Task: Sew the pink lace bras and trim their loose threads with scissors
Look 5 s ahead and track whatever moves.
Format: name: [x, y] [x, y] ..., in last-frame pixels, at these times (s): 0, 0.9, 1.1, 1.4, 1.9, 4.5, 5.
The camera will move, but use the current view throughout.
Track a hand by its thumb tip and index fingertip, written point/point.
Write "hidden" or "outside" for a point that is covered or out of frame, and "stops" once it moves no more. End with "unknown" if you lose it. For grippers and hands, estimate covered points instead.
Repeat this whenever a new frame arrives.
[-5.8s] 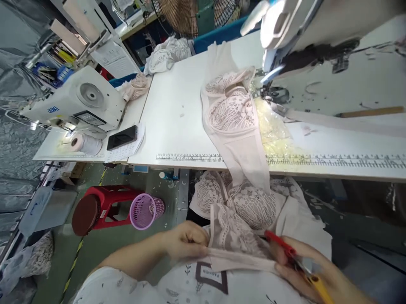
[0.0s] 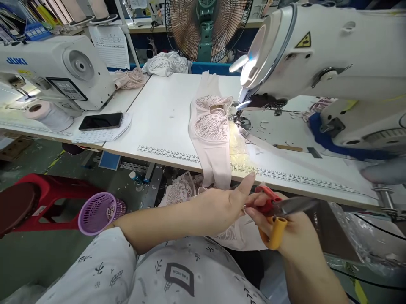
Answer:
red and yellow handled scissors: [277, 211] [257, 204] [259, 201] [256, 198] [248, 227] [244, 213] [261, 227]
pink lace bra: [236, 231] [229, 221] [229, 220] [227, 218] [218, 216] stops
left hand: [238, 211]/[250, 176] [231, 205]/[224, 211] [233, 206]/[224, 209] [236, 204]/[223, 207] [230, 201]/[217, 203] [227, 202]/[218, 204] [232, 207]/[223, 210]
right hand: [248, 209]/[257, 210] [233, 200]/[244, 201] [233, 197]/[243, 202] [240, 201]/[239, 198] [237, 234]/[246, 233] [224, 211]/[232, 212] [247, 232]/[267, 233]

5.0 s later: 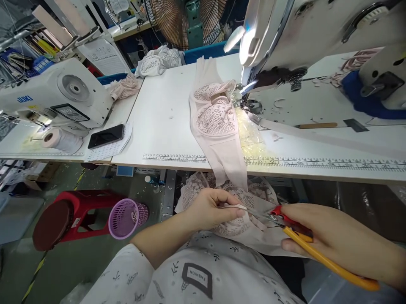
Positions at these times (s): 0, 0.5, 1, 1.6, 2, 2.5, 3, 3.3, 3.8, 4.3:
red and yellow handled scissors: [293, 230] [298, 233] [299, 231] [279, 219] [262, 212] [264, 213] [284, 224] [297, 232] [298, 236] [298, 237]
left hand: [251, 215]/[243, 216] [254, 219]/[244, 219] [256, 216]/[244, 218] [246, 209]/[233, 208] [245, 210]/[234, 203] [244, 207]/[235, 207] [249, 218]/[244, 217] [253, 220]/[244, 220] [254, 219]/[242, 221] [256, 221]/[247, 222]
right hand: [276, 237]/[302, 237] [278, 239]/[307, 243] [279, 235]/[306, 238] [262, 223]/[279, 224] [238, 211]/[249, 212] [240, 212]/[250, 214] [259, 225]/[270, 221] [283, 244]/[308, 240] [283, 244]/[311, 244] [283, 249]/[312, 248]

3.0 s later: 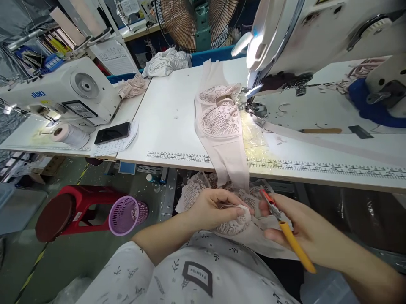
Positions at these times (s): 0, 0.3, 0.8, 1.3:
red and yellow handled scissors: [284, 225] [296, 233] [298, 237] [298, 239]
right hand: [259, 224]/[270, 222] [282, 245]/[308, 242] [282, 245]/[310, 246] [282, 250]/[312, 250]

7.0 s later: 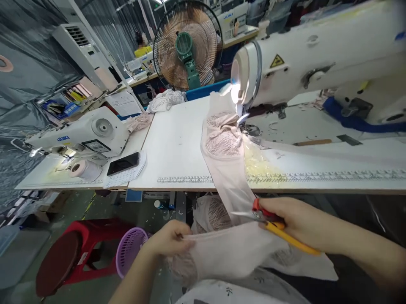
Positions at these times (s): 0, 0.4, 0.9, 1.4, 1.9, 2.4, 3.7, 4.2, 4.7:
red and yellow handled scissors: [249, 233] [252, 213] [252, 206] [251, 210] [294, 219] [287, 268] [291, 246] [284, 252] [278, 257]
pink lace bra: [225, 252] [239, 241] [238, 240] [242, 240] [242, 241] [242, 244] [260, 259] [264, 248] [254, 254]
left hand: [194, 242]/[185, 246] [239, 224]/[234, 220] [243, 223]/[231, 220] [249, 222]/[237, 221] [243, 217]/[237, 222] [251, 227]/[241, 231] [265, 244]/[257, 236] [226, 233]/[224, 235] [250, 249]/[251, 246]

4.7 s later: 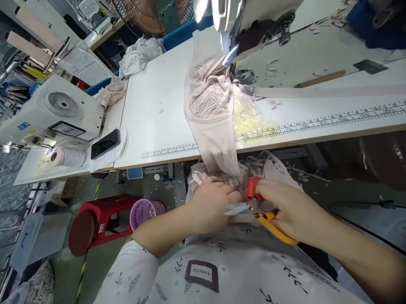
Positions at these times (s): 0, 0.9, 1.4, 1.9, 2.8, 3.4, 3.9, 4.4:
red and yellow handled scissors: [260, 211] [267, 210] [271, 217] [299, 213] [298, 184] [304, 211] [298, 201] [280, 219]
pink lace bra: [238, 211] [229, 207] [226, 204] [241, 212] [256, 213] [247, 210] [245, 210] [235, 209]
left hand: [234, 207]/[236, 204] [197, 208]/[194, 214] [199, 191]/[196, 187] [240, 193]/[227, 153] [268, 194]/[255, 198] [265, 190]/[244, 192] [261, 189]/[243, 192] [240, 188]/[232, 189]
right hand: [256, 205]/[263, 205] [270, 208]/[264, 209] [273, 214]/[266, 215] [274, 207]/[283, 204] [273, 196]/[275, 190] [282, 220]/[303, 219] [277, 206]/[309, 215] [279, 212]/[278, 219]

